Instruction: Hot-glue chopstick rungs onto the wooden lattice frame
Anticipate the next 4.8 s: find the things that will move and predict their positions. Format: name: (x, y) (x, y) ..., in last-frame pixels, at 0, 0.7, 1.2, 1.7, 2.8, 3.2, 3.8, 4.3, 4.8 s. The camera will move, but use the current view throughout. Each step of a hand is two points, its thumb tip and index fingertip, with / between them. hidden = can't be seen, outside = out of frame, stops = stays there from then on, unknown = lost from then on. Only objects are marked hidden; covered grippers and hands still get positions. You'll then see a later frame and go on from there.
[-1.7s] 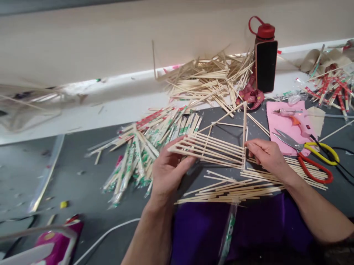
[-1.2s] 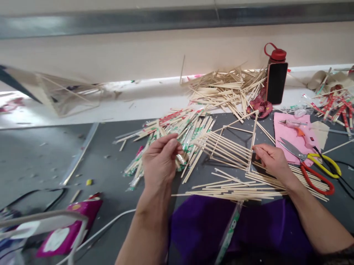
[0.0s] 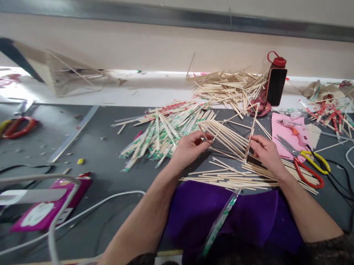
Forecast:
left hand: (212, 143)/(212, 140) (210, 143)/(212, 146) (210, 144)/(212, 145) (212, 144)/(215, 146) (212, 145)/(214, 147) (213, 147)/(209, 147) (216, 149)/(214, 149) (216, 151)/(214, 152) (208, 142)/(207, 142)
right hand: (250, 142)/(246, 141) (248, 142)/(243, 143) (251, 138)/(245, 139) (257, 159)/(256, 155) (262, 152)/(262, 154) (260, 147)/(262, 152) (252, 157)/(253, 154) stops

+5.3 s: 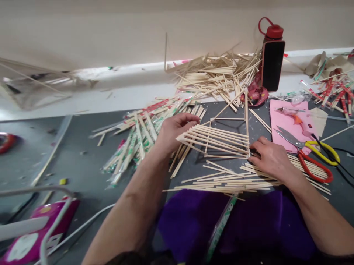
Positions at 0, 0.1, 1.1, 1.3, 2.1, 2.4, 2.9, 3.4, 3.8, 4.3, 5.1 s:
clear and green chopstick wrapper: (222, 225) (222, 225) (222, 225) (222, 225) (222, 225) (222, 225) (222, 225) (222, 225) (222, 225) (217, 226) (234, 172)
left hand: (199, 124)/(199, 122) (202, 119)/(204, 115) (200, 116)/(201, 113) (168, 117)/(180, 113) (190, 161)/(190, 114) (186, 148)/(191, 120) (192, 147)/(194, 120) (187, 155)/(186, 114) (181, 101)/(178, 89) (172, 107)/(172, 98) (219, 197)/(227, 192)
right hand: (252, 155)/(251, 149) (252, 155)/(250, 150) (251, 150)/(249, 145) (253, 144)/(250, 137) (246, 150)/(245, 135) (243, 152)/(243, 136) (243, 153)/(243, 135) (245, 153)/(244, 135) (251, 150)/(250, 137) (233, 204)/(233, 209) (245, 169)/(245, 173)

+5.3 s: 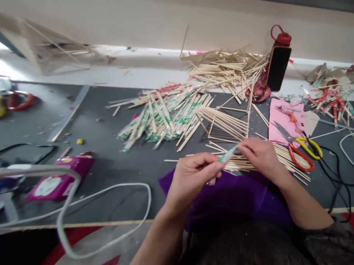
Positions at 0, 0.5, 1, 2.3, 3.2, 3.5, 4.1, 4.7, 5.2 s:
clear and green chopstick wrapper: (227, 155) (233, 166) (231, 164) (233, 159) (235, 160) (236, 160) (229, 156) (229, 159) (234, 159)
left hand: (222, 162)/(222, 167) (233, 174)/(237, 179) (234, 165)/(232, 170) (233, 155)/(233, 166) (232, 163)/(233, 155) (232, 162)/(236, 161) (233, 158)/(227, 154) (233, 161)/(229, 159) (234, 162)/(232, 162)
right hand: (236, 149)/(237, 155) (234, 164)/(234, 164) (234, 160)/(234, 163) (235, 159)/(238, 163) (238, 162)/(240, 164) (239, 158)/(239, 162) (233, 158)/(232, 162) (235, 158)/(232, 162) (237, 155)/(235, 160)

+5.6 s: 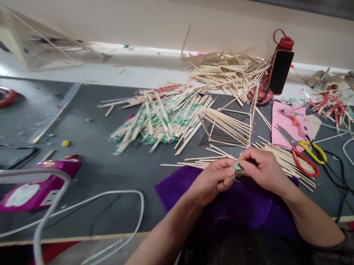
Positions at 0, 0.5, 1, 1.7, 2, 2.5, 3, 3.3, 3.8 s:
clear and green chopstick wrapper: (237, 168) (236, 162) (254, 161) (302, 93) (304, 92) hidden hidden hidden hidden
left hand: (239, 169)/(237, 172) (238, 164)/(234, 167) (245, 170)/(245, 162) (243, 172)/(246, 170) (234, 163)/(236, 164) (252, 194)/(256, 191) (258, 205)/(259, 202) (253, 206)/(249, 191) (250, 209)/(247, 197)
right hand: (241, 162)/(240, 167) (241, 162)/(240, 169) (267, 151)/(265, 155) (313, 83)/(307, 99) (306, 84)/(308, 91) (246, 162)/(247, 165) (243, 160)/(245, 163) (244, 161)/(246, 163) (235, 165)/(233, 166)

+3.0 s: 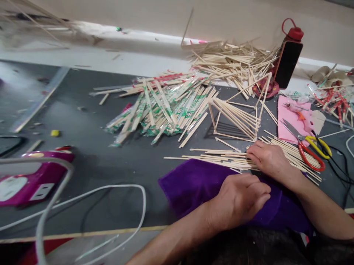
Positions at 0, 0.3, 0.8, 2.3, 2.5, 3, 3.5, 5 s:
wooden chopstick with glue on its tip: hidden hidden hidden (218, 150) (221, 151) (230, 149) (236, 147) hidden
left hand: (268, 197)/(268, 194) (262, 198)/(258, 183) (260, 201)/(256, 189) (245, 194)/(243, 184) (245, 194)/(245, 184) (258, 161)/(253, 162) (255, 174)/(252, 180) (262, 180)/(258, 178)
right hand: (249, 153)/(250, 157) (251, 153)/(252, 157) (243, 157)/(240, 159) (241, 164)/(243, 168) (249, 164)/(249, 168) (257, 165)/(257, 169) (268, 160)/(264, 164) (262, 150)/(261, 155)

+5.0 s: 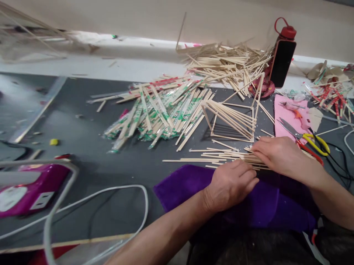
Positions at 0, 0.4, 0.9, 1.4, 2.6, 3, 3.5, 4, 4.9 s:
plain wooden chopstick: hidden hidden hidden hidden hidden hidden (228, 156) (227, 155) (232, 162)
left hand: (260, 180)/(256, 179) (263, 199)/(256, 197) (263, 196)/(255, 196) (262, 194)/(254, 194) (263, 193)/(255, 193) (262, 194)/(254, 193) (254, 164)/(248, 160) (252, 160)/(245, 163) (265, 167)/(261, 173)
right hand: (258, 150)/(259, 155) (257, 158)/(260, 161) (256, 161)/(257, 165) (255, 152)/(255, 153) (251, 156)/(252, 158) (250, 151)/(249, 153) (260, 167)/(256, 171) (253, 165)/(253, 168) (266, 154)/(261, 155)

